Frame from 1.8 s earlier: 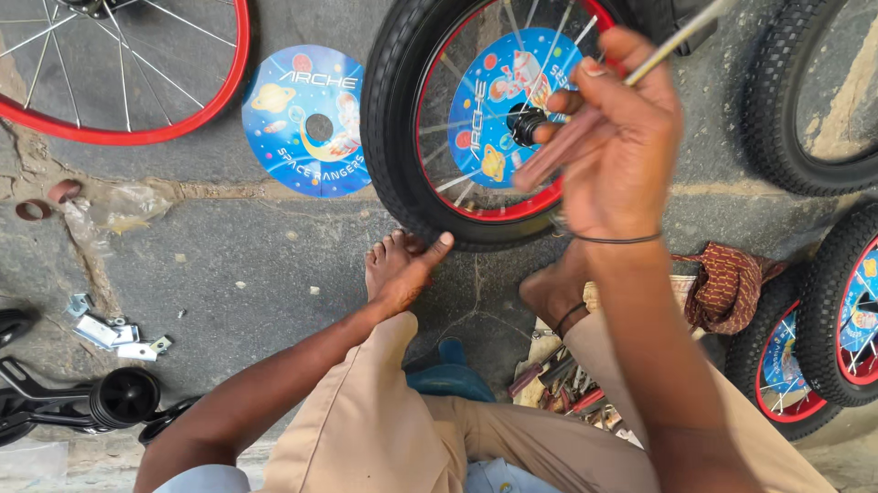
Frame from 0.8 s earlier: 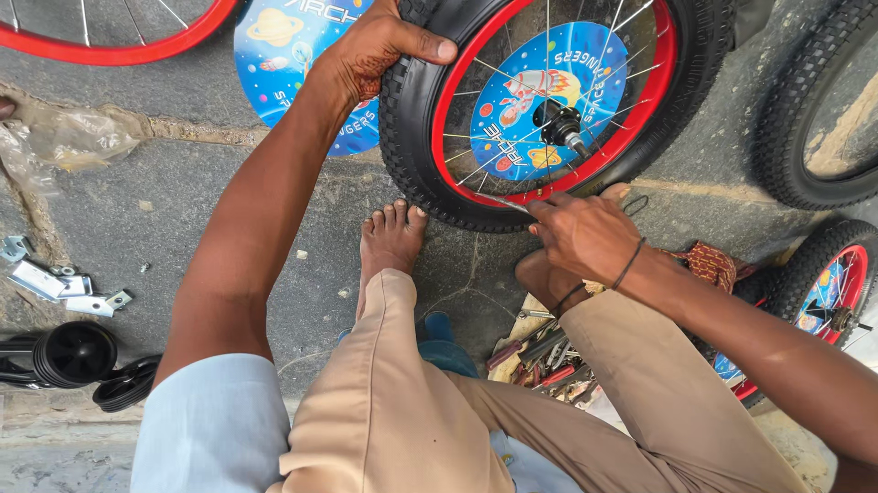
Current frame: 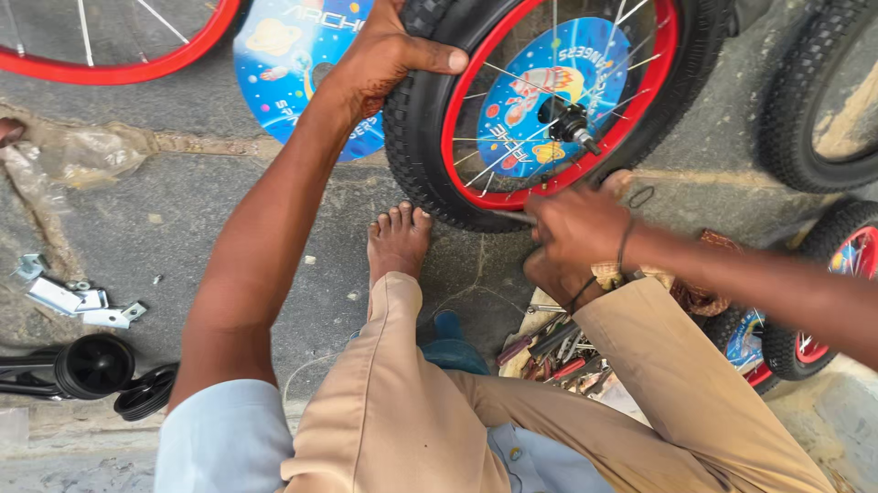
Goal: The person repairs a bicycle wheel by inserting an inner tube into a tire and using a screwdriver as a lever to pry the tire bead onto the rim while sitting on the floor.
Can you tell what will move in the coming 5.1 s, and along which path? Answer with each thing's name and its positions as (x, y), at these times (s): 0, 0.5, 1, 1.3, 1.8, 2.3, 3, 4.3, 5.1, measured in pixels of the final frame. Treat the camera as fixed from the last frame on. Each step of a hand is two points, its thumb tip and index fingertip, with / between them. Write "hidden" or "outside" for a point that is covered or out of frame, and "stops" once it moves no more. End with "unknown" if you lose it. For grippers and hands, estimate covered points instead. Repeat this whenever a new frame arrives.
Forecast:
red-rimmed bicycle wheel with black tire and blue disc: (556, 93) (555, 97) (560, 96) (550, 86) (559, 88) (547, 93) (542, 96) (544, 91) (526, 90)
flat screwdriver with reddish-brown handle: (542, 222) (477, 255) (549, 249) (555, 197) (530, 244) (472, 281) (524, 203) (498, 243) (525, 193)
left hand: (461, 69)/outside (445, 115)/(385, 51) (490, 102)/(435, 16) (462, 151)/(385, 116) (461, 169)/(422, 131) (450, 148)/(425, 104) (439, 162)/(420, 139) (446, 163)/(434, 135) (436, 147)/(403, 127)
right hand: (548, 235)/(545, 222) (457, 252)/(458, 257) (536, 264)/(537, 245) (552, 206)/(547, 185) (520, 254)/(526, 248) (465, 298)/(470, 279) (515, 215)/(508, 201) (487, 245)/(493, 254) (523, 216)/(519, 182)

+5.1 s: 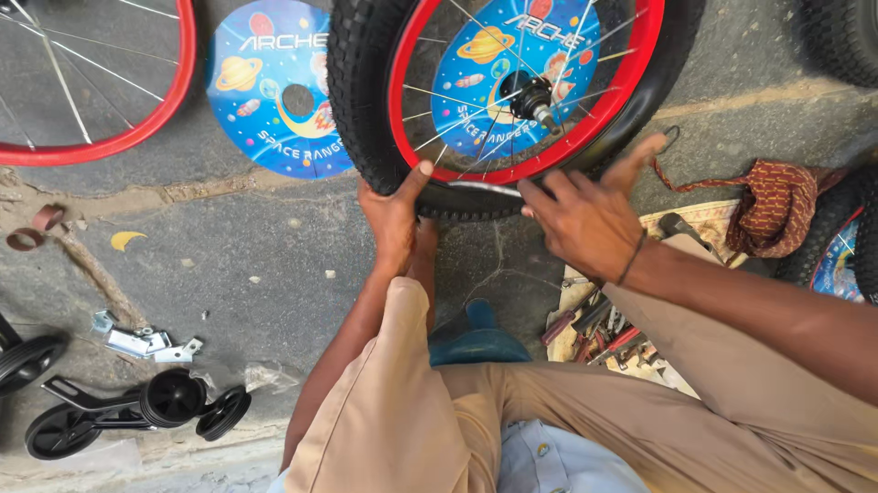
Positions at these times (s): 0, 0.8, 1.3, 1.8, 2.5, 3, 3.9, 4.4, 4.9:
red-rimmed bicycle wheel with black tire and blue disc: (519, 74) (541, 78) (536, 69) (535, 59) (535, 63) (535, 56) (531, 58) stops
flat screwdriver with reddish-brown handle: (528, 196) (578, 290) (541, 270) (494, 245) stops
left hand: (429, 158)/(393, 140) (397, 125)/(338, 89) (407, 138)/(379, 102) (425, 128)/(402, 91) (421, 137)/(410, 101) (420, 136)/(409, 99) (324, 65)/(410, 81) (439, 127)/(401, 86) (443, 104)/(393, 98)
right hand: (532, 218)/(522, 182) (587, 304)/(596, 298) (486, 211)/(480, 195) (449, 153)/(440, 126) (446, 132)/(446, 142) (447, 143)/(441, 137) (446, 119)/(454, 145) (454, 137)/(439, 141) (455, 128)/(441, 142)

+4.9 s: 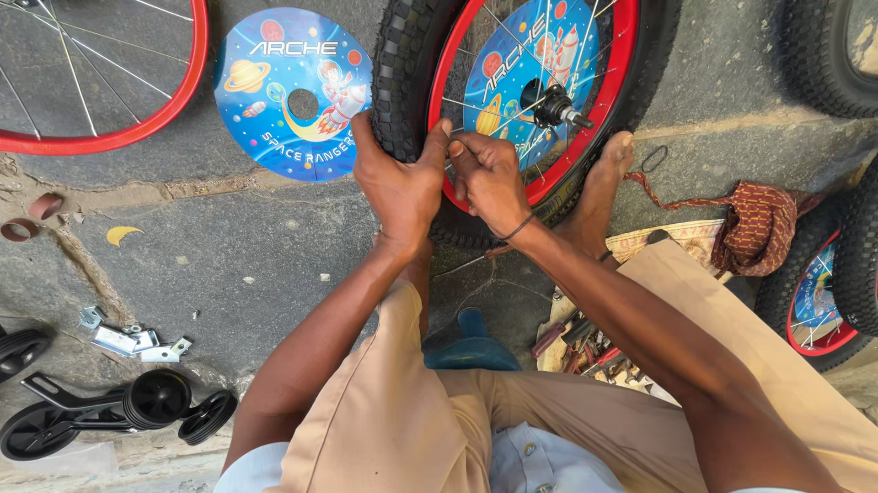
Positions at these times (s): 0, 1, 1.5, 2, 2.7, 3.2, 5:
red-rimmed bicycle wheel with black tire and blue disc: (530, 82) (531, 86) (529, 76) (521, 102) (483, 100) (457, 109) (444, 128)
flat screwdriver with reddish-brown handle: (487, 255) (487, 255) (487, 255) (509, 297) (487, 207) (258, 215) hidden
left hand: (443, 118)/(395, 110) (404, 114)/(394, 107) (428, 187)/(382, 146) (430, 131)/(379, 75) (413, 160)/(355, 99) (412, 206)/(383, 148) (389, 137)/(361, 85)
right hand: (452, 141)/(439, 153) (442, 167)/(437, 144) (501, 297)/(472, 272) (519, 307)/(519, 289) (544, 220)/(526, 187) (267, 209)/(228, 174) unknown

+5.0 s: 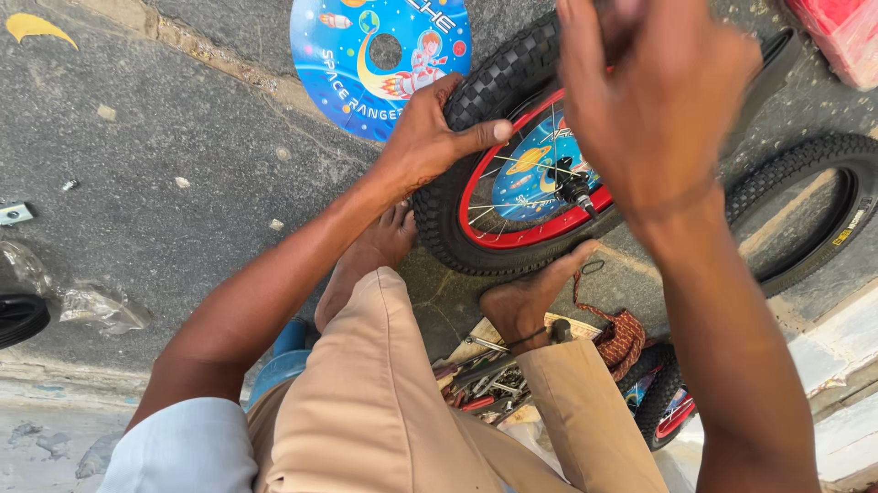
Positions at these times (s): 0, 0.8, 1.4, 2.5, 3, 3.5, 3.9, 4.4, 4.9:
red-rimmed bicycle wheel with black tire and blue disc: (551, 153) (592, 158) (595, 155) (597, 157) (587, 153) (585, 151) (585, 154) (582, 158) (572, 154)
flat screwdriver with reddish-brown handle: hidden (574, 187) (555, 278) (483, 282) (528, 227) (464, 244) (533, 214) (387, 235) (532, 259)
left hand: (512, 136)/(489, 80) (522, 161)/(484, 93) (491, 108)/(518, 122) (497, 127)/(509, 134) (491, 112)/(506, 125) (494, 112)/(506, 125) (486, 116)/(503, 126) (488, 117)/(502, 132) (477, 123)/(494, 119)

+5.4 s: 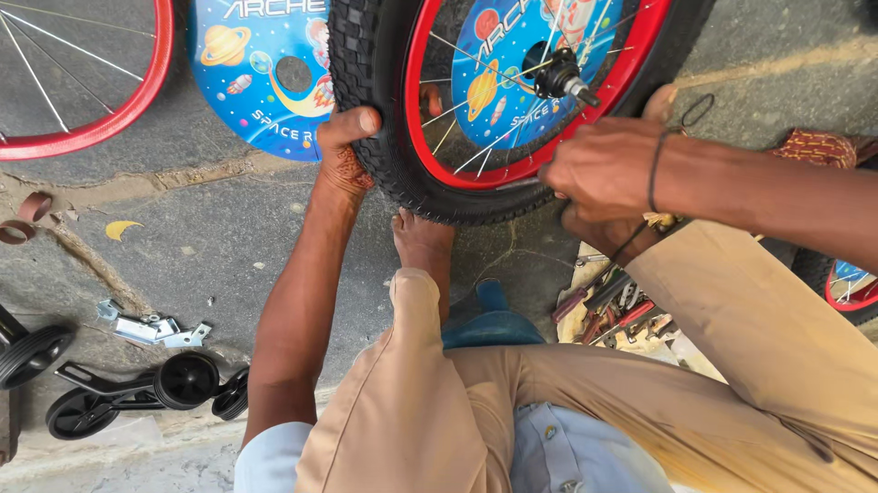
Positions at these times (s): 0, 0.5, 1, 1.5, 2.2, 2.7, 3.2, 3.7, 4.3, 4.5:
red-rimmed bicycle wheel with black tire and blue disc: (527, 58) (532, 59) (530, 67) (525, 71) (539, 43) (535, 51) (525, 62) (519, 56) (531, 58) (523, 58)
flat screwdriver with reddish-brown handle: (549, 179) (508, 249) (561, 236) (551, 179) (558, 212) (543, 264) (591, 227) (566, 193) (517, 187) (490, 243)
left hand: (370, 120)/(414, 76) (374, 124)/(416, 75) (360, 128)/(415, 76) (349, 131)/(425, 72) (397, 136)/(374, 72) (439, 127)/(349, 72) (421, 151)/(359, 116) (426, 157)/(390, 143) (431, 169)/(419, 152) (427, 170)/(413, 146)
right hand: (584, 208)/(582, 191) (491, 259)/(498, 255) (596, 264)/(561, 226) (578, 190)/(578, 188) (542, 231)/(550, 232) (554, 291)/(546, 265) (615, 250)/(610, 231) (579, 221)/(587, 195) (549, 214)/(529, 194) (473, 258)/(474, 251)

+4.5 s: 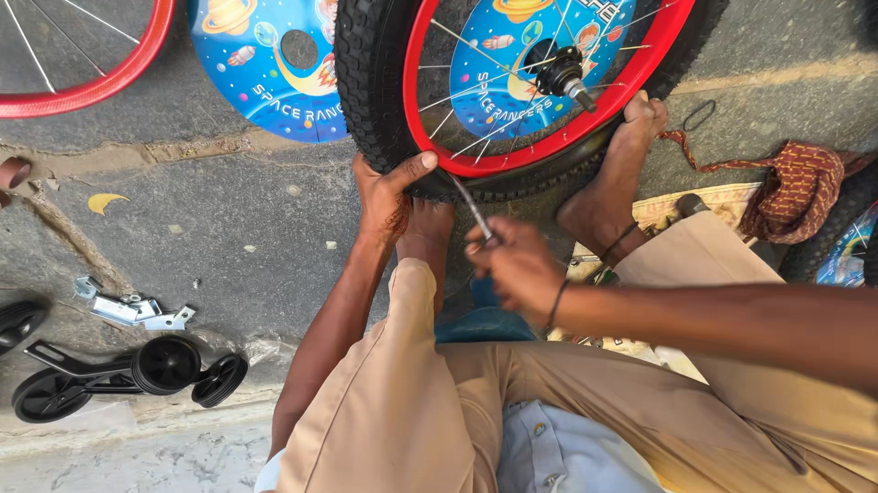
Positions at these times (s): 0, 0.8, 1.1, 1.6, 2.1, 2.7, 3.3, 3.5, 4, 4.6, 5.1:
red-rimmed bicycle wheel with black tire and blue disc: (538, 52) (548, 43) (550, 40) (550, 49) (538, 55) (540, 50) (523, 42) (529, 48) (536, 44) (529, 46) (534, 51)
flat screwdriver with reddish-brown handle: (488, 236) (555, 146) (552, 152) (531, 229) (551, 189) (543, 173) (484, 255) (557, 204) (557, 151) (515, 239) (543, 250)
left hand: (434, 156)/(421, 131) (453, 170)/(437, 152) (455, 164)/(436, 142) (454, 168)/(432, 140) (448, 172)/(421, 130) (446, 165)/(426, 138) (440, 162)/(417, 133) (434, 156)/(415, 131) (433, 156)/(415, 132) (430, 154)/(411, 122) (422, 138)/(406, 117)
right hand: (471, 249)/(472, 243) (586, 162)/(559, 129) (582, 165)/(563, 144) (513, 235)/(528, 241) (561, 210)/(548, 176) (571, 195)/(540, 167) (490, 276)/(486, 256) (565, 232)/(554, 203) (596, 160)/(580, 144) (504, 239)/(511, 235) (548, 277)/(544, 248)

